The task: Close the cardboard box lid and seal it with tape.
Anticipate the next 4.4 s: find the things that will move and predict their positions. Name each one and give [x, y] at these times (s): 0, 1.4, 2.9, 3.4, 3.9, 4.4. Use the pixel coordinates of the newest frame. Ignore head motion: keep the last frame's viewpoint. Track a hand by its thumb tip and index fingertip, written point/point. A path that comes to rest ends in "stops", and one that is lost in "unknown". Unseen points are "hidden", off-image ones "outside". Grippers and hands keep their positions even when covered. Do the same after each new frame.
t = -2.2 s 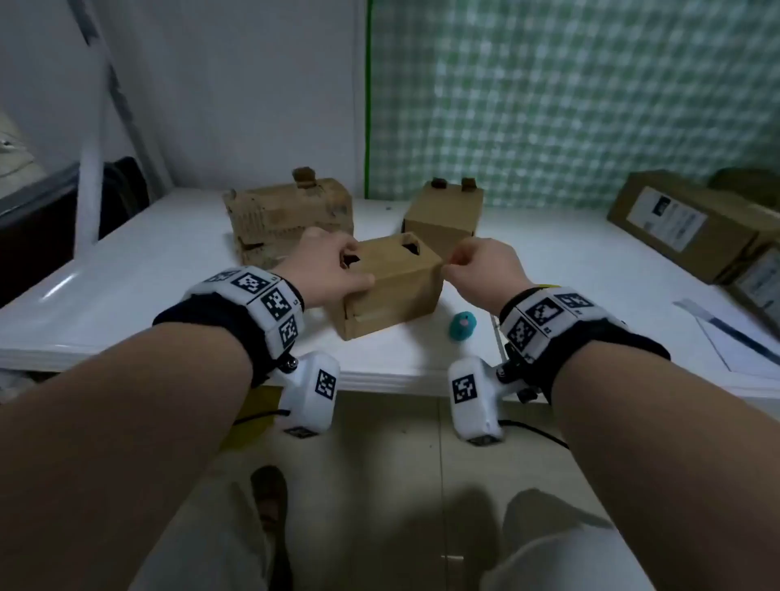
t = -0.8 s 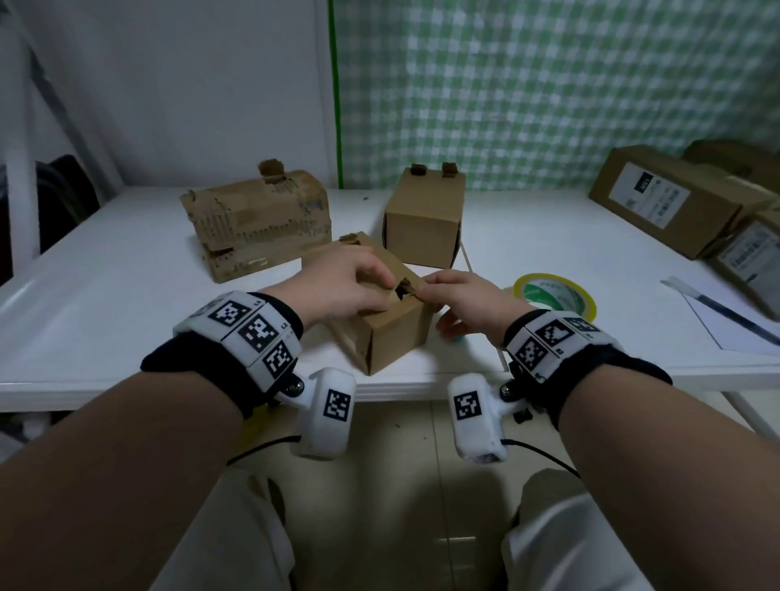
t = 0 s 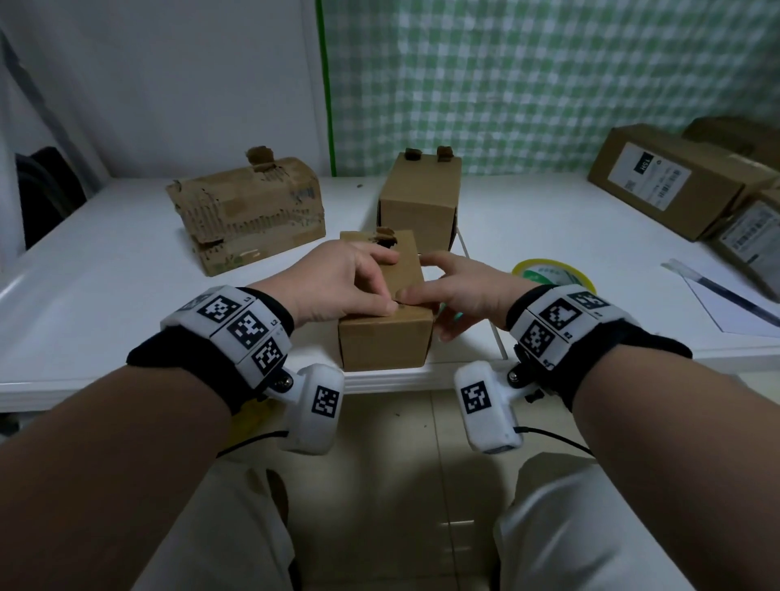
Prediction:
left hand: [396, 309]/[394, 307] [381, 302]/[376, 302] [381, 316]/[389, 307] [387, 311]/[385, 312] [387, 306]/[389, 296] [382, 306]/[383, 293]
right hand: [397, 297]/[413, 261] [385, 308]/[383, 298] [387, 292]/[386, 287] [390, 292]/[388, 286] [387, 295]/[390, 288] [385, 303]/[387, 284]

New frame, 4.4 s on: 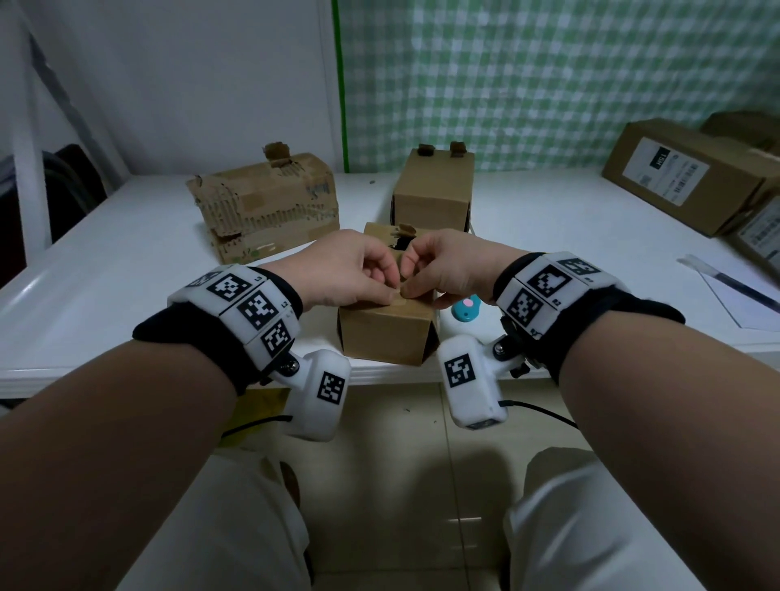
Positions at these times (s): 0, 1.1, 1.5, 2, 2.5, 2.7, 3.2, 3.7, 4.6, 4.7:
small brown cardboard box: [390, 297] [389, 297] [389, 299] [389, 298] [394, 297] [393, 297] [398, 295] [418, 293] [445, 334] [445, 334]
yellow tape roll: [564, 266] [564, 266] [564, 266] [564, 266] [564, 266] [564, 266] [564, 266] [598, 295] hidden hidden
left hand: [398, 297]/[399, 284] [391, 292]/[389, 287] [395, 297]/[389, 291] [405, 294]/[392, 288] [418, 296]/[390, 239] [410, 290]/[374, 232] [398, 259]/[364, 231] [416, 240]/[392, 218] [511, 219]/[513, 232] [502, 203]/[505, 221]
right hand: [400, 294]/[403, 276] [391, 302]/[402, 282] [394, 299]/[405, 283] [408, 287]/[404, 279] [407, 276]/[426, 298] [409, 275]/[420, 296] [502, 264]/[496, 269] [539, 301]/[550, 293] [532, 179]/[518, 193] [521, 185]/[506, 194]

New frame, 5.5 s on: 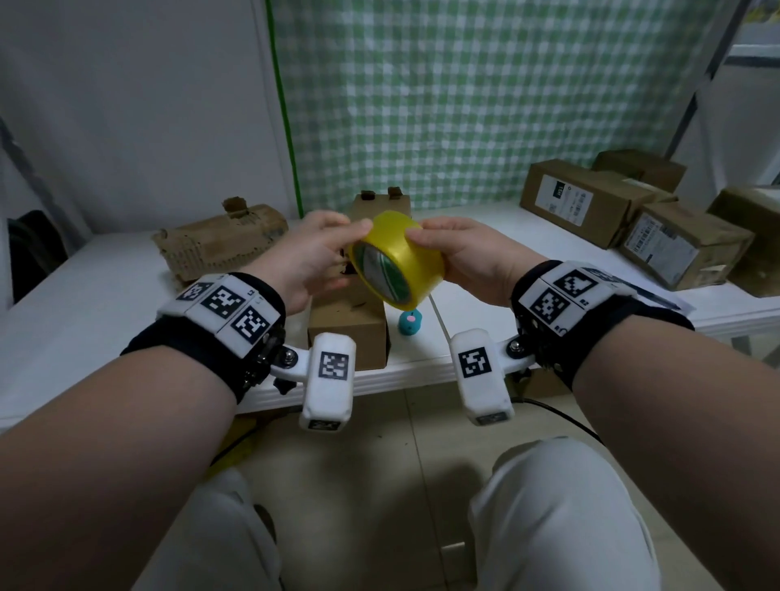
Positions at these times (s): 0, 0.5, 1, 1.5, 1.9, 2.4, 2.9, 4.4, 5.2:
yellow tape roll: [396, 260] [400, 266] [407, 267] [405, 278] [409, 274] [410, 285] [414, 282] [431, 278] [434, 282]
left hand: [374, 221]/[366, 224] [377, 236]/[384, 244] [389, 250]/[396, 257] [387, 259]/[397, 258] [381, 261]/[398, 254] [394, 276]/[397, 251] [398, 271]/[401, 251] [400, 258]/[413, 248] [400, 228]/[394, 242]
right hand: [404, 236]/[391, 241] [411, 215]/[405, 236] [407, 222]/[396, 234] [393, 243]/[403, 254] [394, 236]/[410, 248] [399, 260]/[410, 268] [407, 260]/[411, 266] [420, 266]/[415, 262] [406, 239]/[418, 255]

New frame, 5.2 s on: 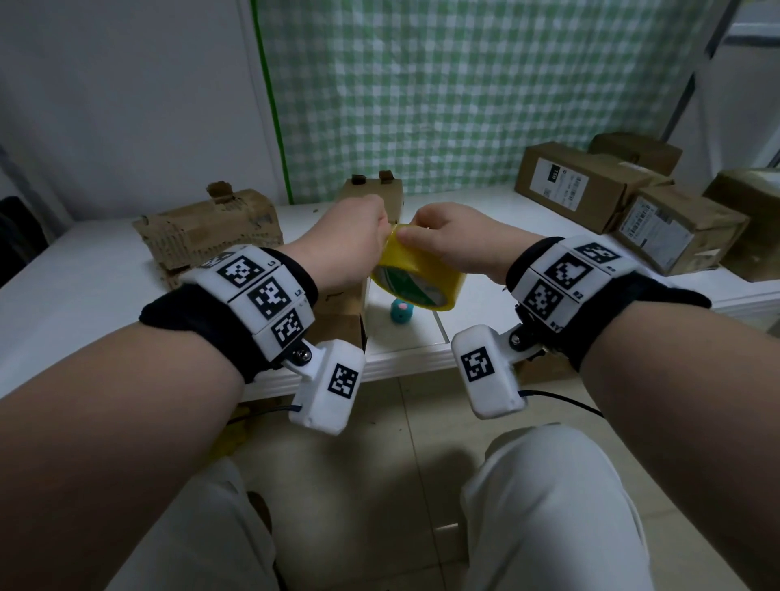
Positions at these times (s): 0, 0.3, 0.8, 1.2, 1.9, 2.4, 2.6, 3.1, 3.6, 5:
small brown cardboard box: [335, 310] [335, 310] [335, 310] [335, 310] [335, 310] [335, 310] [335, 310] [335, 310] [335, 310] [323, 296]
yellow tape roll: [418, 269] [415, 271] [414, 266] [420, 261] [419, 289] [428, 299] [423, 303] [414, 311] [415, 315] [403, 330]
left hand: [389, 212]/[383, 227] [380, 241]/[385, 257] [375, 221]/[375, 244] [362, 217]/[360, 242] [310, 237]/[310, 251] [314, 259]/[304, 281] [309, 258]/[294, 281] [306, 269]/[292, 282] [306, 272]/[292, 285] [363, 320]/[336, 271]
right hand: [395, 224]/[409, 241] [388, 229]/[405, 243] [403, 217]/[404, 232] [390, 206]/[408, 235] [371, 237]/[405, 266] [374, 260]/[411, 270] [369, 266]/[407, 277] [360, 272]/[398, 281] [359, 276]/[401, 289] [346, 287]/[386, 301]

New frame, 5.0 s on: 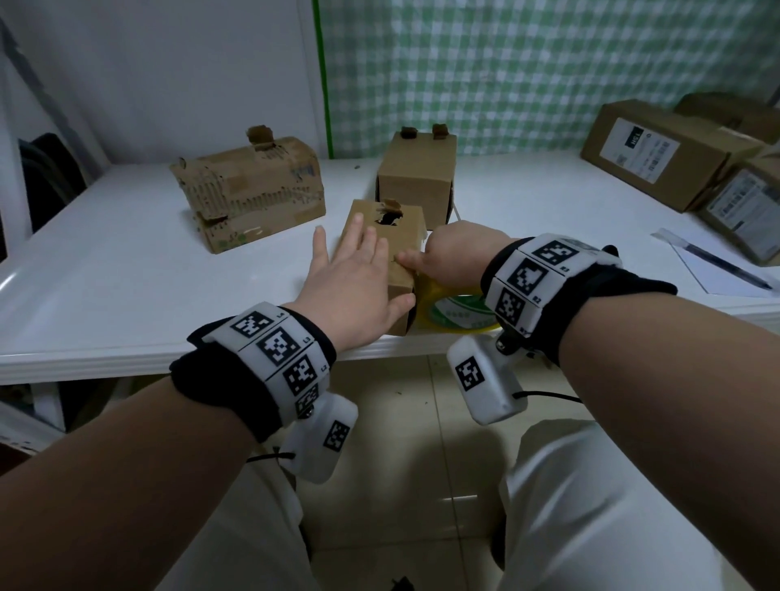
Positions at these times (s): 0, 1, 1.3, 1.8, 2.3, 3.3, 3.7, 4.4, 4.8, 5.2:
small brown cardboard box: [385, 260] [383, 265] [378, 260] [378, 256] [377, 254] [382, 243] [387, 232] [389, 223] [429, 224] [430, 234]
yellow tape roll: [458, 305] [455, 311] [422, 324] [398, 328] [411, 326] [381, 301] [381, 301] [376, 288] [366, 286] [366, 283]
small teal cutter: [451, 283] [451, 283] [451, 283] [451, 283] [451, 283] [451, 283] [450, 281] [409, 272] [430, 236] [399, 201]
left hand: [416, 290]/[387, 233] [399, 320]/[363, 230] [376, 324]/[360, 229] [360, 321]/[351, 224] [357, 309]/[349, 225] [362, 259]/[366, 221] [359, 246]/[371, 217] [375, 248]/[375, 256] [380, 244]/[381, 251] [382, 240]/[387, 249]
right hand: [399, 252]/[441, 271] [399, 253]/[437, 279] [382, 273]/[394, 274] [373, 293]/[374, 306] [388, 276]/[388, 285] [459, 269]/[450, 269] [451, 287]/[438, 275] [394, 271]/[395, 269] [417, 233]/[411, 234] [398, 205]/[388, 193]

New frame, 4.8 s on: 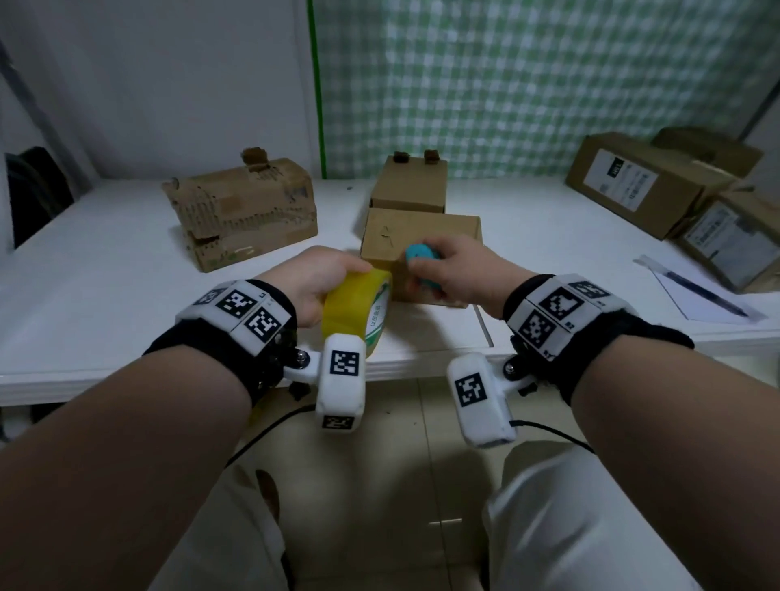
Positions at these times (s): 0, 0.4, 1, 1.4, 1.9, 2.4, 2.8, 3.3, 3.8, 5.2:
yellow tape roll: [358, 311] [358, 307] [360, 317] [358, 319] [359, 319] [357, 320] [356, 321] [353, 321] [344, 325] [280, 268]
small teal cutter: [422, 262] [391, 226] [390, 226] [389, 222] [386, 251] [378, 258] [398, 255] [390, 232] [382, 209] [438, 203]
left hand: [372, 268]/[374, 274] [374, 264]/[379, 273] [380, 276]/[380, 285] [379, 276]/[380, 286] [379, 275]/[382, 288] [378, 277]/[381, 292] [378, 275]/[377, 289] [376, 278]/[375, 291] [367, 283]/[370, 297] [305, 261]/[322, 236]
right hand: [409, 259]/[403, 259] [390, 231]/[381, 217] [382, 257]/[375, 216] [390, 216]/[383, 223] [377, 248]/[387, 250] [371, 253]/[379, 251] [393, 252]/[399, 249] [393, 216]/[377, 222] [360, 260]/[381, 235] [412, 260]/[423, 221]

